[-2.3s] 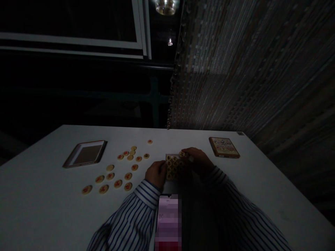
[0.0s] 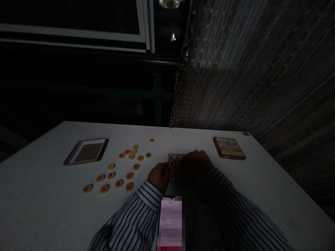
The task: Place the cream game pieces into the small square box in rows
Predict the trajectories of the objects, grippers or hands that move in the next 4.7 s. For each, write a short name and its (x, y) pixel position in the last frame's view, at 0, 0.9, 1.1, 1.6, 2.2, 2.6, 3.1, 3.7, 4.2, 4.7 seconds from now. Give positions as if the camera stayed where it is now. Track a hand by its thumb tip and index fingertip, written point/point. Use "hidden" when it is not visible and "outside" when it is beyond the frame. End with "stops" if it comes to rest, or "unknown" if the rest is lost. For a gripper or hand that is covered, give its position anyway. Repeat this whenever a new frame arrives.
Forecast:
left hand: (169, 168)/(170, 164) (169, 168)/(170, 164) (168, 167)/(170, 164) (169, 168)/(170, 163) (169, 168)/(171, 164) (169, 168)/(171, 164) (169, 167)/(170, 163) (169, 168)/(170, 164) (169, 168)/(170, 164) (174, 175)/(177, 168)
right hand: (187, 160)/(188, 161) (188, 161)/(189, 162) (188, 161)/(189, 162) (187, 162)/(187, 162) (179, 162)/(180, 161) (177, 165)/(178, 162) (178, 165)/(178, 163) (178, 165)/(179, 163) (189, 157)/(186, 155) (188, 175)/(184, 167)

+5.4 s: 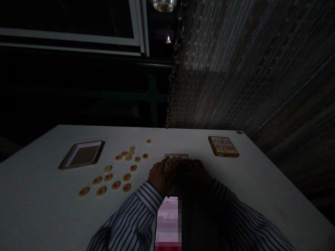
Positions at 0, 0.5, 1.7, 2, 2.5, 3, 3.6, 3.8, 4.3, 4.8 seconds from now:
cream game piece with dark character: (146, 156) (146, 156) (146, 156) (146, 156) (146, 156) (148, 152) (165, 157) (172, 159) (175, 161) (176, 161)
left hand: (172, 176)/(175, 169) (172, 176)/(175, 169) (141, 159)/(139, 151) (145, 159)/(145, 153) (146, 157)/(146, 155) (148, 154)/(148, 149) (166, 160)/(166, 152) (171, 162)/(172, 154) (175, 166)/(176, 158) (173, 164)/(175, 160)
right hand: (181, 177)/(176, 169) (181, 177)/(175, 169) (178, 157)/(174, 154) (162, 156)/(158, 153) (157, 157)/(154, 153) (162, 154)/(158, 150) (176, 157)/(172, 154) (180, 158)/(177, 155) (180, 163)/(178, 160) (180, 164)/(177, 161)

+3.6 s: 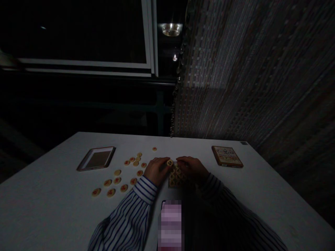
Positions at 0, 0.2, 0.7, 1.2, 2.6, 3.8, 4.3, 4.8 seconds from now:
cream game piece with dark character: (170, 163) (175, 165) (178, 168) (179, 167) (177, 168) (189, 161) (189, 164) (188, 166)
left hand: (170, 166)/(170, 159) (175, 168)/(175, 161) (178, 172)/(179, 165) (177, 171)/(178, 167) (175, 169)/(174, 167) (169, 170)/(168, 168) stops
right hand: (179, 164)/(176, 161) (182, 165)/(180, 162) (183, 170)/(181, 167) (183, 170)/(180, 168) (179, 174)/(177, 170) (190, 164)/(188, 159) (191, 165)/(189, 163) (190, 167)/(190, 164)

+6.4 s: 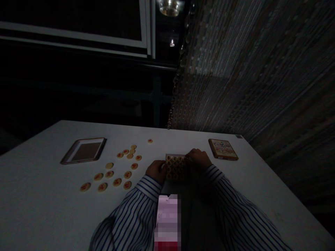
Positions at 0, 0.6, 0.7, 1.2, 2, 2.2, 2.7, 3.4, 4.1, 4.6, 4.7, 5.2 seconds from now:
left hand: (166, 165)/(166, 162) (166, 164)/(166, 163) (166, 165)/(166, 163) (166, 165)/(166, 163) (167, 169)/(167, 163) (166, 179)/(165, 166) (163, 181)/(165, 168) (161, 178)/(162, 167) (162, 178)/(163, 167) (161, 181)/(160, 171) (159, 182)/(158, 173) (147, 182)/(147, 173)
right hand: (186, 159)/(186, 157) (186, 159)/(186, 157) (186, 159)/(186, 158) (186, 160)/(185, 158) (193, 171)/(190, 160) (194, 180)/(192, 164) (192, 181)/(187, 167) (189, 179)/(185, 168) (189, 182)/(188, 165) (192, 175)/(191, 167) (192, 175)/(191, 168) (194, 171)/(191, 169)

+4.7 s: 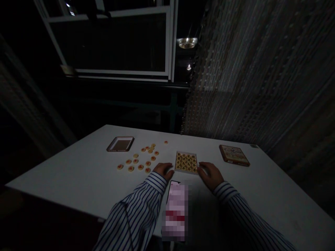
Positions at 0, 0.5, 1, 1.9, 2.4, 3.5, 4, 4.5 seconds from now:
cream game piece with red character: (157, 153) (157, 153) (157, 153) (157, 153) (157, 154) (171, 152) (179, 155) (183, 160)
left hand: (172, 172)/(172, 166) (163, 168)/(163, 162) (154, 154)/(153, 149) (158, 156)/(156, 153) (158, 155)/(157, 153) (172, 154)/(172, 151) (182, 157)/(179, 154) (186, 162)/(183, 159)
right hand: (200, 169)/(199, 165) (201, 164)/(199, 164) (175, 151)/(173, 152) (167, 151)/(166, 151) (169, 151)/(167, 151) (187, 150)/(183, 148) (193, 157)/(190, 155) (196, 160)/(193, 159)

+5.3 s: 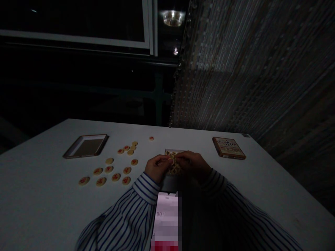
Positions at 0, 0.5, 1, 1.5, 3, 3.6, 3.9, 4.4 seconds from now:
cream game piece with red character: (172, 160) (173, 161) (173, 160) (174, 161) (187, 165) (187, 168) stops
left hand: (174, 161)/(172, 159) (173, 160)/(174, 157) (172, 160)/(172, 156) (172, 160)/(173, 157) (164, 164)/(167, 159) stops
right hand: (178, 161)/(175, 158) (176, 162)/(174, 159) (176, 163)/(173, 157) (175, 164)/(172, 158) (190, 168)/(187, 164) (189, 171)/(188, 169) (189, 173)/(189, 171) (189, 174)/(189, 171)

